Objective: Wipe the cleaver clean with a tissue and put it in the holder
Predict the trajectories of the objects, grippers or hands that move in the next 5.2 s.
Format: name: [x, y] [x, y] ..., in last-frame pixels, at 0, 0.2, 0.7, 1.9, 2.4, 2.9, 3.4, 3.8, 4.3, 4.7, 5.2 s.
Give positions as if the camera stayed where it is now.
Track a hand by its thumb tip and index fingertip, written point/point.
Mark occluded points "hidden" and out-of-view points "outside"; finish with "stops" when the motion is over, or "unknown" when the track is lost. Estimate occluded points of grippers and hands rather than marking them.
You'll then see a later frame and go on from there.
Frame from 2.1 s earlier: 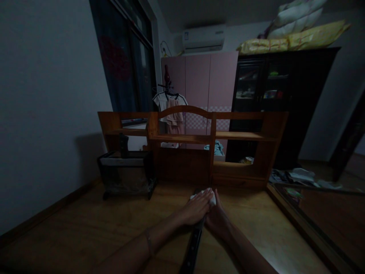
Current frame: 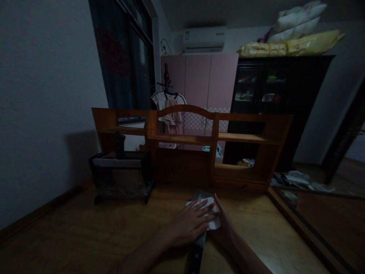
white tissue: [208, 211] [206, 211] [201, 202] [189, 203] [187, 202] [196, 205] [203, 209] [208, 213] [200, 203] [201, 202] [208, 221]
left hand: [209, 227]/[220, 216] [207, 226]/[217, 214] [199, 211]/[200, 194] [192, 198]/[192, 207] [192, 199]/[191, 207] [196, 202]/[198, 194] unknown
right hand: [213, 198]/[201, 202] [213, 198]/[202, 201] [209, 198]/[201, 198] [204, 203]/[199, 204] [206, 201]/[199, 204] [213, 196]/[203, 199] [218, 195]/[203, 204] [219, 195]/[204, 203] [215, 197]/[206, 203] [211, 200]/[205, 197] unknown

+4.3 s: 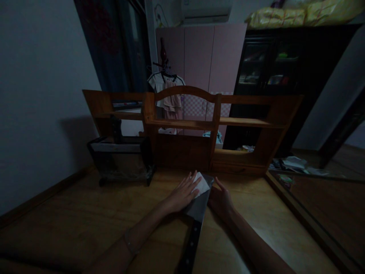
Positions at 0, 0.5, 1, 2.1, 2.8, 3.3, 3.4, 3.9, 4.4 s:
white tissue: [200, 184] [200, 184] [208, 200] [203, 193] [202, 190] stops
left hand: [198, 191]/[201, 178] [200, 193]/[206, 181] [208, 210]/[221, 200] [210, 214]/[218, 200] [211, 213]/[216, 204] [211, 216]/[218, 204] [211, 216]/[218, 204] [211, 213]/[218, 202] [213, 216]/[221, 203]

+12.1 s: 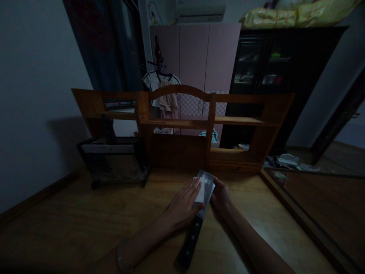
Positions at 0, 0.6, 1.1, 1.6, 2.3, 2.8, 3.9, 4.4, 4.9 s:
white tissue: [199, 190] [203, 198] [194, 188] [203, 204] [193, 189] [202, 206] [200, 203] [194, 190] [194, 190]
left hand: [205, 208]/[204, 184] [211, 223]/[220, 204] [204, 205]/[209, 189] [210, 224]/[220, 211] [206, 206]/[209, 193] [204, 202]/[214, 208] [200, 198]/[212, 205] [200, 199]/[208, 191] [203, 206]/[210, 195]

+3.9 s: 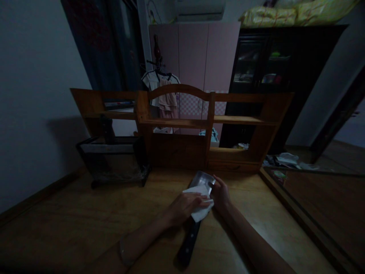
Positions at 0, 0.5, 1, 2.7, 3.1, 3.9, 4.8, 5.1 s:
white tissue: [200, 202] [194, 190] [194, 190] [198, 193] [194, 188] [195, 192] [196, 189] [196, 187]
left hand: [200, 197]/[212, 203] [200, 198]/[208, 190] [202, 205]/[209, 194] [205, 210]/[213, 197] [200, 196]/[205, 187] [197, 191]/[207, 190] [201, 200]/[209, 190] [198, 193]/[203, 183]

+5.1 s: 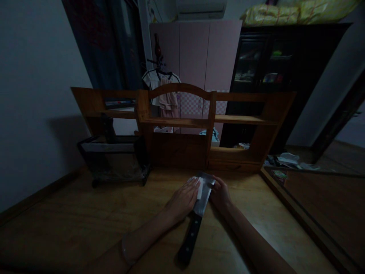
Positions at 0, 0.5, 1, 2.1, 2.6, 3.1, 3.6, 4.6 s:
white tissue: [196, 186] [199, 191] [197, 183] [201, 193] [193, 190] [196, 188] [198, 186] [201, 188]
left hand: [198, 193]/[204, 183] [206, 204]/[214, 193] [199, 192]/[202, 181] [210, 207]/[218, 195] [198, 195]/[201, 186] unknown

